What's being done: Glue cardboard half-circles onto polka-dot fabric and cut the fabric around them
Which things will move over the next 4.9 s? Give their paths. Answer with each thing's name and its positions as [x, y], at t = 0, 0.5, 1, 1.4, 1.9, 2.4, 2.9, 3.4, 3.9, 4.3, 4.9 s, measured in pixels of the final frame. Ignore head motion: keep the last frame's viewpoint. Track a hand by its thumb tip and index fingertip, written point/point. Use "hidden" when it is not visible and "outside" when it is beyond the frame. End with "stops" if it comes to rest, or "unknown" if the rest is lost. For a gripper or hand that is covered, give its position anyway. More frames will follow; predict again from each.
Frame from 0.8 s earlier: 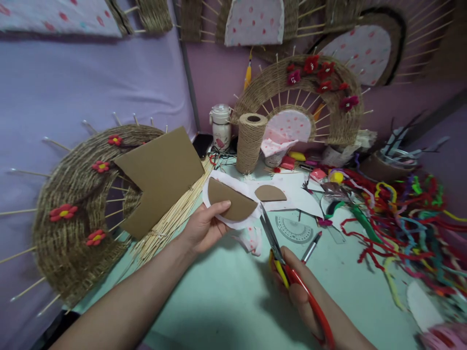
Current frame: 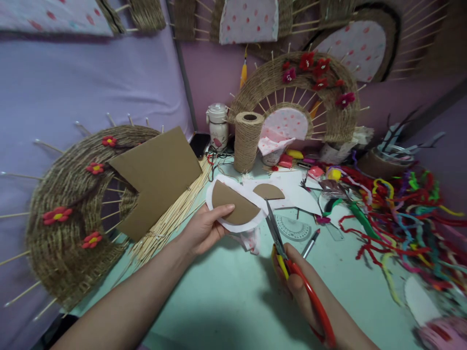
left hand: [235, 206]/[234, 187] [238, 209]/[238, 189] [232, 206]/[232, 191] [227, 201]/[229, 190] [229, 207]/[232, 195] [226, 207]/[231, 196] [226, 207]/[231, 197] [225, 204]/[230, 195] [225, 205]/[230, 195] [228, 209]/[236, 200] [228, 210]/[235, 201]
right hand: [294, 276]/[286, 276] [293, 271]/[287, 272] [278, 274]/[291, 273] [277, 276]/[293, 272] [276, 281]/[286, 272] [283, 294]/[289, 278] [284, 294]/[292, 279] [281, 284]/[293, 276] stops

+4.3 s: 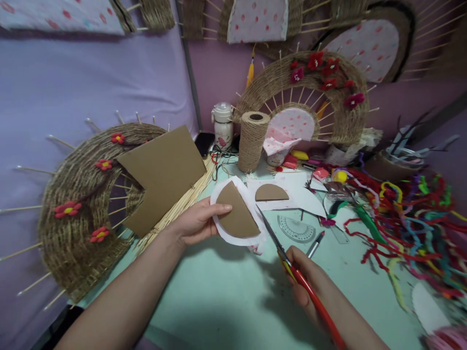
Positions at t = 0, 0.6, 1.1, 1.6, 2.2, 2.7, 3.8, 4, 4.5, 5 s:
scissors with red and yellow handles: [288, 263] [290, 264] [294, 259] [260, 274] [280, 307] stops
cardboard half-circle on trimmed polka-dot fabric: [236, 212] [238, 213] [236, 207] [236, 199] [286, 275] [274, 268] [281, 252] [281, 252] [281, 253] [286, 249]
left hand: [233, 208]/[240, 199] [233, 209]/[240, 200] [233, 204]/[237, 196] [231, 198]/[231, 180] [288, 269]/[286, 244] [283, 261]/[281, 238] [282, 280]/[273, 228] [283, 280]/[273, 226] [287, 288]/[280, 226] [279, 259]/[269, 216]
right hand: [280, 286]/[294, 277] [282, 283]/[296, 276] [287, 277]/[295, 273] [266, 280]/[261, 268] [293, 242]/[270, 247] [279, 251]/[285, 271] [296, 242]/[290, 259] [296, 244]/[288, 258] [294, 241]/[285, 253] [303, 238]/[287, 239]

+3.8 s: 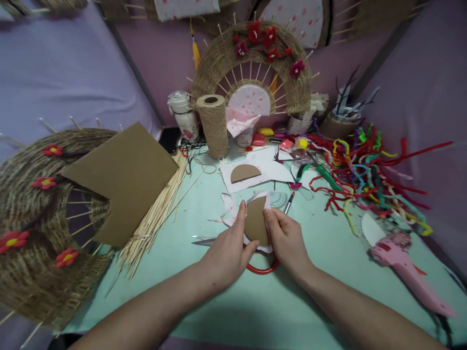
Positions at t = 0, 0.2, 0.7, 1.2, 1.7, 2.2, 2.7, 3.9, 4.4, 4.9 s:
cardboard half-circle on trimmed polka-dot fabric: [255, 222] [256, 222] [257, 223] [259, 218] [258, 218] [260, 219] [260, 221] [199, 202] [208, 208] [208, 208]
left hand: [259, 244]/[247, 203] [260, 244]/[246, 202] [267, 250]/[252, 200] [253, 228]/[240, 194] [247, 220]/[244, 214] [248, 215]/[244, 215] [255, 220]/[248, 222] [202, 193]/[200, 192] [211, 186]/[208, 180] [226, 168]/[223, 169]
right hand: [265, 210]/[264, 226] [264, 211]/[262, 225] [263, 209]/[259, 222] [270, 204]/[259, 209] [269, 206]/[260, 216] [269, 205]/[258, 209] [268, 207]/[257, 211] outside/[309, 325] unknown

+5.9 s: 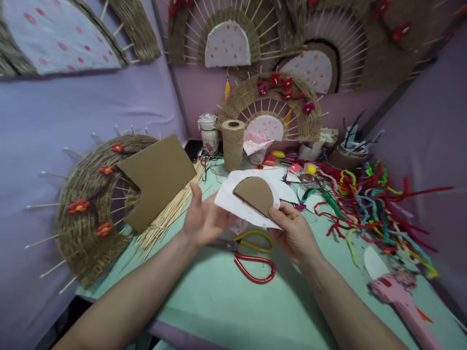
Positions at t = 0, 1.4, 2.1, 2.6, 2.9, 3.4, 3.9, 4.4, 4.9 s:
scissors with red and yellow handles: [239, 251] [255, 237] [253, 240] [252, 242] [250, 240] [253, 242] [254, 240] stops
cardboard half-circle on larger polka-dot fabric: [255, 195] [173, 180] [207, 197] [212, 201] [214, 203] [214, 203] [212, 202] [207, 199] [213, 203]
left hand: [210, 180]/[240, 186] [171, 182]/[171, 170] [205, 196]/[207, 185] [208, 200]/[214, 192] [211, 201]/[215, 194] [211, 202]/[214, 194] [210, 202]/[210, 193] [207, 199]/[207, 189] [213, 202]/[216, 192]
right hand: [266, 210]/[268, 207] [245, 250]/[250, 247] unknown

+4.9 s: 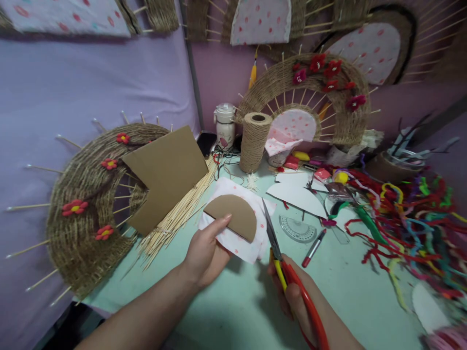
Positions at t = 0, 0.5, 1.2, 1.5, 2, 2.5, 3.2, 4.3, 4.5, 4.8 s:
cardboard half-circle on larger polka-dot fabric: [233, 216] [234, 217] [237, 205] [236, 208] [239, 212] [240, 211] [235, 208] [237, 213] [237, 214] [239, 218]
left hand: [231, 214]/[233, 199] [233, 215]/[235, 200] [232, 199]/[240, 191] [231, 203]/[240, 194] [236, 206]/[244, 198] [235, 206]/[243, 199] [230, 203]/[238, 198] [232, 202]/[237, 199] [231, 201]/[239, 201] [235, 206]/[242, 205]
right hand: [291, 281]/[273, 282] [286, 279]/[278, 286] [289, 269]/[282, 280] [298, 280]/[277, 277] [294, 281]/[280, 281] [289, 278]/[283, 283] [275, 280]/[279, 280] [272, 281]/[288, 285] [276, 282]/[281, 282] [278, 274]/[280, 280]

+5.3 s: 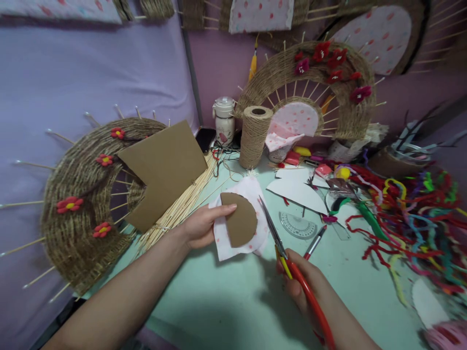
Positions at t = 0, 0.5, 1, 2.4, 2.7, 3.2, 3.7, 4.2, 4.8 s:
cardboard half-circle on larger polka-dot fabric: [239, 218] [238, 216] [241, 222] [233, 230] [232, 230] [230, 228] [229, 234] [229, 234] [226, 239]
left hand: [236, 207]/[243, 205] [233, 198]/[231, 174] [239, 204]/[231, 175] [236, 212]/[238, 183] [235, 212]/[238, 184] [236, 211]/[235, 211] [237, 218]/[236, 219] [237, 218]/[237, 219] [236, 224]/[237, 221]
right hand: [275, 277]/[283, 281] [277, 277]/[283, 280] [280, 266]/[281, 282] [278, 277]/[276, 281] [278, 281]/[284, 284] [281, 282]/[286, 281] [278, 287]/[279, 279] [283, 285]/[288, 284] [283, 283]/[283, 283]

